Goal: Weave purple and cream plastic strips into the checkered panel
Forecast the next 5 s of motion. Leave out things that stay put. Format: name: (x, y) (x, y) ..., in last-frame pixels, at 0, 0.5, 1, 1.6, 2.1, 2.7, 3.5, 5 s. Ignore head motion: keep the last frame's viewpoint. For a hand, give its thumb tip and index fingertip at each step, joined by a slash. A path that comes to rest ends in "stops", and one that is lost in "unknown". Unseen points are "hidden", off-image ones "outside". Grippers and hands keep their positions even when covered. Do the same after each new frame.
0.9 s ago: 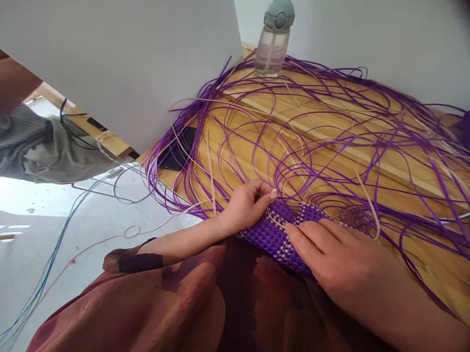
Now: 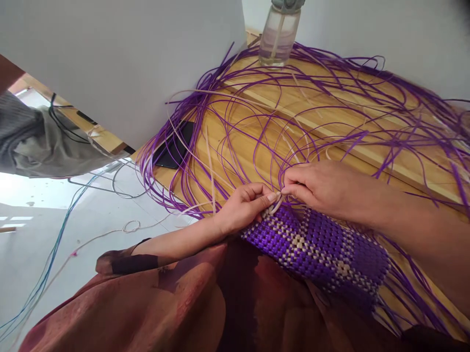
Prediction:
purple and cream checkered woven panel: (316, 246) (316, 253) (318, 226) (313, 255) (315, 255) (316, 253) (316, 252) (315, 247)
cream plastic strip: (278, 200) (291, 185) (301, 162) (299, 170) (297, 167) (283, 177) (279, 197) (294, 172)
left hand: (281, 194)/(274, 206) (284, 203)/(272, 205) (282, 201)/(271, 202) (284, 205)/(272, 204) (283, 208)/(272, 204) (284, 207)/(271, 205) (285, 211)/(272, 205) (284, 203)/(273, 204)
right hand: (285, 187)/(294, 193) (297, 205)/(296, 198) (292, 269)/(276, 274) (284, 198)/(284, 198) (286, 197)/(274, 192) (279, 197)/(271, 195) (280, 194)/(275, 198) (282, 148)/(290, 156)

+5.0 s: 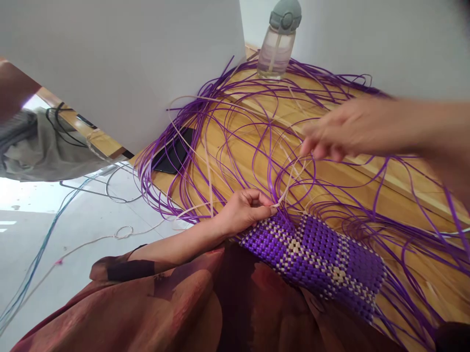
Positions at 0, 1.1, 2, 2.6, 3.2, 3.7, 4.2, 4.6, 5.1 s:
purple and cream checkered woven panel: (311, 254) (312, 254) (313, 253) (313, 254) (312, 254) (312, 255) (297, 268) (308, 246) (309, 246)
cream plastic strip: (291, 180) (271, 205) (274, 205) (271, 205) (267, 213) (268, 212) (268, 209) (271, 218) (270, 218)
left hand: (281, 210)/(270, 211) (280, 215)/(272, 213) (277, 212)/(269, 212) (274, 211)/(268, 211) (272, 207)/(268, 211) (274, 204)/(266, 205) (272, 206)/(260, 207) (270, 205)/(260, 206) (273, 206)/(266, 208)
right hand: (279, 158)/(287, 165) (265, 195)/(271, 204) (278, 197)/(274, 203) (278, 203)/(274, 208) (259, 193)/(259, 197) (259, 188)/(258, 191) (274, 227)/(272, 218) (273, 233)/(276, 236) (273, 234)/(272, 238)

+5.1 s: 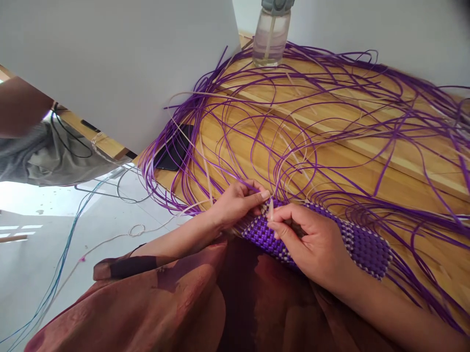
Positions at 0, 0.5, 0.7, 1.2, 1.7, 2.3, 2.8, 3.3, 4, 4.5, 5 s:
purple and cream checkered woven panel: (312, 233) (317, 240) (310, 251) (313, 245) (311, 240) (310, 238) (309, 245) (345, 268) (341, 267) (341, 264) (341, 260)
cream plastic strip: (271, 207) (275, 186) (274, 196) (274, 189) (305, 166) (318, 152) hidden hidden hidden hidden hidden
bunch of loose purple and cream strips: (173, 140) (173, 140) (173, 140) (173, 140) (173, 140) (173, 140) (173, 140) (173, 140) (202, 141) (195, 112) (189, 103)
left hand: (274, 196)/(267, 198) (277, 196)/(270, 197) (275, 195)/(269, 196) (276, 194)/(270, 198) (279, 193)/(269, 201) (283, 196)/(270, 202) (278, 208)/(274, 205) (306, 219)/(294, 220) (292, 181)/(281, 189) (197, 90)/(205, 99) (194, 67)/(186, 65)
right hand: (274, 223)/(273, 226) (265, 211)/(270, 220) (280, 201)/(279, 206) (278, 187)/(282, 186) (301, 165)/(310, 173) (312, 148)/(322, 155) (327, 230)/(323, 222) (339, 289)/(339, 264) (329, 278)/(329, 250) stops

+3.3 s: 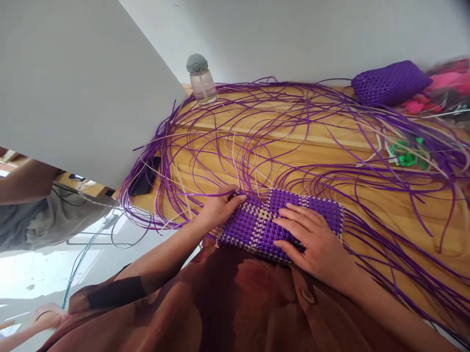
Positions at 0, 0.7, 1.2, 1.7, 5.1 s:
bunch of loose purple and cream strips: (151, 166) (165, 164) (163, 147) (156, 141) (150, 164)
left hand: (245, 196)/(242, 201) (230, 172)/(231, 182) (153, 131)/(160, 135) (145, 117)/(141, 117) (265, 204)/(268, 200)

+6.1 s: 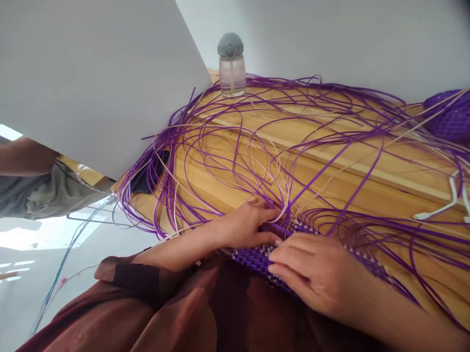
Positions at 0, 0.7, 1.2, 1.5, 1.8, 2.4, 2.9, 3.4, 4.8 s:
purple and cream checkered woven panel: (305, 256) (300, 253) (297, 252) (290, 251) (296, 266) (302, 273) (303, 275) (302, 275) (299, 279)
bunch of loose purple and cream strips: (154, 164) (224, 94) (188, 103) (173, 109) (179, 124) (161, 147) stops
left hand: (285, 243)/(281, 228) (235, 68)/(227, 74) (192, 65)/(191, 80) (161, 54)/(156, 58) (189, 97)/(177, 89) (265, 221)/(254, 230) (279, 252)/(279, 245) (279, 251)/(279, 247) (283, 260)/(285, 250)
right hand: (282, 259)/(281, 264) (273, 247)/(269, 251) (273, 247)/(270, 252) (274, 247)/(271, 251) (275, 246)/(271, 248) (303, 249)/(296, 250) (304, 241)/(292, 233) (290, 231)/(282, 223) (301, 241)/(299, 243)

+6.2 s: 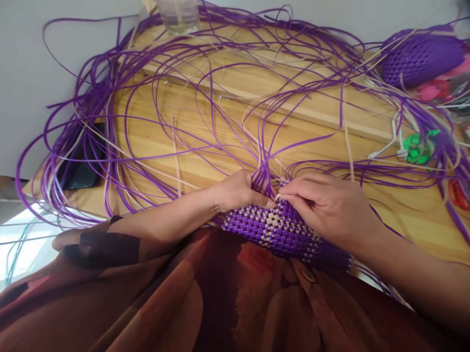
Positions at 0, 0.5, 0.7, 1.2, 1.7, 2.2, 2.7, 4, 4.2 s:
purple and cream checkered woven panel: (286, 233) (287, 235) (285, 237) (286, 236) (285, 231) (289, 231) (288, 228) (291, 223) (291, 222)
cream plastic strip: (350, 156) (342, 153) (331, 153) (340, 156) (350, 159) (349, 166) (345, 170) (334, 180) (332, 181)
left hand: (277, 210)/(276, 200) (281, 211)/(275, 201) (282, 213)/(278, 201) (282, 213)/(276, 200) (277, 208)/(267, 204) (275, 207)/(265, 201) (275, 207)/(258, 201) (278, 210)/(271, 205) (276, 216)/(272, 207)
right hand: (287, 194)/(281, 195) (284, 201)/(286, 205) (278, 199)/(278, 203) (277, 198)/(276, 198) (280, 196)/(272, 198) (283, 189)/(272, 192) (278, 195)/(276, 198) unknown

